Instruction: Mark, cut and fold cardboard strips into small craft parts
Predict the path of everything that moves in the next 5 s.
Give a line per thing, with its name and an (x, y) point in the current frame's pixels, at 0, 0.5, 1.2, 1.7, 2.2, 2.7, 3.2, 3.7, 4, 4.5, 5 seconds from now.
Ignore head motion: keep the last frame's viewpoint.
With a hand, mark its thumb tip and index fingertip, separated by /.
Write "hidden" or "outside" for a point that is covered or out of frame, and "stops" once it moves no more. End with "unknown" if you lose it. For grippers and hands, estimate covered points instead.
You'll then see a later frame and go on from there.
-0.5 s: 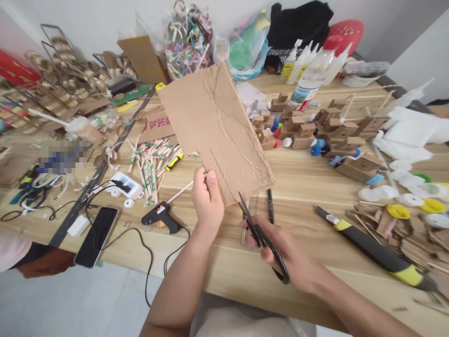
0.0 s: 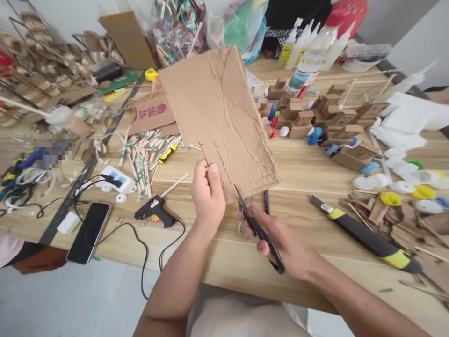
large brown cardboard sheet: (216, 120) (216, 112) (216, 115) (218, 114) (219, 112) (222, 115) (223, 115) (228, 112) (239, 112) (238, 113) (237, 122)
left hand: (215, 158)/(214, 176) (219, 159)/(215, 181) (219, 159)/(213, 182) (221, 161)/(215, 182) (222, 162)/(216, 183) (223, 162)/(217, 185) (227, 163)/(219, 184) (229, 165)/(222, 184) (239, 169)/(229, 188) (238, 169)/(227, 189) (238, 165)/(224, 188)
right hand: (241, 237)/(238, 226) (248, 242)/(236, 227) (259, 240)/(232, 224) (241, 236)/(240, 228) (239, 230)/(247, 233) (241, 224)/(251, 235) (239, 221)/(248, 236) (242, 224)/(252, 233) (263, 226)/(254, 231) (262, 223)/(256, 235) (251, 216)/(257, 232)

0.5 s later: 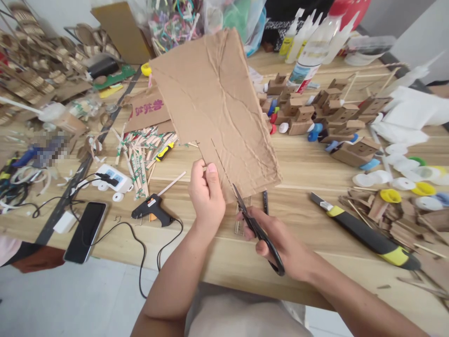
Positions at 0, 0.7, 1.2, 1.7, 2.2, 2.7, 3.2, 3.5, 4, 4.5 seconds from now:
large brown cardboard sheet: (213, 108) (212, 110) (214, 110) (215, 108) (219, 111) (220, 111) (225, 108) (236, 107) (236, 109) (235, 119)
left hand: (215, 157)/(212, 180) (216, 157)/(211, 180) (218, 159)/(212, 181) (219, 160)/(214, 182) (220, 160)/(215, 183) (224, 162)/(217, 183) (226, 163)/(220, 182) (237, 167)/(227, 187) (236, 167)/(224, 187) (235, 163)/(222, 187)
right hand: (246, 242)/(234, 226) (257, 240)/(230, 223) (239, 235)/(239, 227) (237, 229)/(246, 231) (239, 223)/(249, 234) (237, 220)/(246, 235) (240, 224)/(250, 232) (261, 226)/(252, 230) (260, 223)/(255, 234) (249, 215)/(256, 230)

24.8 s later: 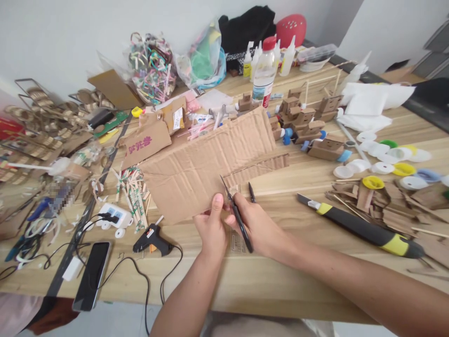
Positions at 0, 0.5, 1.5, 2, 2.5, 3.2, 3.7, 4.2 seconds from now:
large brown cardboard sheet: (209, 164) (209, 163) (207, 164) (189, 159) (254, 170) (180, 166) stops
black scissors: (237, 213) (238, 213) (238, 211) (284, 173) (282, 174) stops
narrow cardboard strip: hidden hidden hidden hidden (256, 211) (244, 239) (207, 235) (176, 267)
clear plastic ruler: (236, 239) (236, 239) (236, 239) (236, 239) (236, 239) (236, 239) (243, 228) (250, 217)
black pen: (251, 194) (251, 194) (251, 194) (251, 194) (251, 194) (251, 194) (260, 203) (262, 219)
left hand: (223, 189)/(220, 208) (225, 190)/(220, 208) (215, 185)/(209, 195) (196, 178)/(191, 186) (235, 215)/(234, 217) (244, 233)/(230, 228) (209, 231)/(202, 235) (169, 267)/(172, 267)
right hand: (212, 213)/(231, 213) (226, 213)/(231, 214) (217, 205)/(236, 218) (271, 173)/(286, 173) (243, 203)/(248, 208) (229, 212)/(238, 221) (248, 241)/(232, 221) (218, 253)/(205, 222)

